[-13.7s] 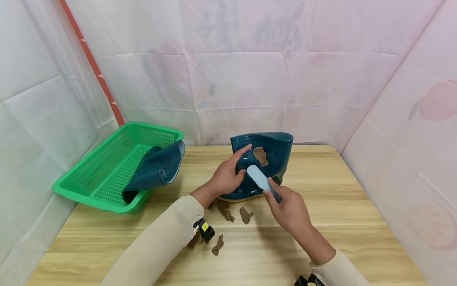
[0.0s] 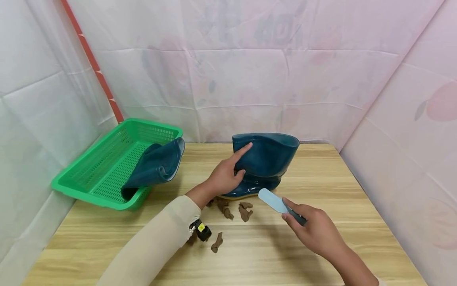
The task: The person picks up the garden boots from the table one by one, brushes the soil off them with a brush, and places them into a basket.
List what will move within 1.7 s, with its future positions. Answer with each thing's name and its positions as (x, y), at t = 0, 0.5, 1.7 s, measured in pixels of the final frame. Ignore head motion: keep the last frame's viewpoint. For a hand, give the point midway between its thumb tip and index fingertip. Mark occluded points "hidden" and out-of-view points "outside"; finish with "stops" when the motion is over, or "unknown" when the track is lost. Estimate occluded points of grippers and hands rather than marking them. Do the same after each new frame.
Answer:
dark teal rubber boot: (260, 165) (262, 175) (252, 214)
light blue brush: (280, 206) (286, 222) (305, 220)
left hand: (253, 158) (253, 182) (284, 205)
right hand: (288, 210) (295, 228) (316, 226)

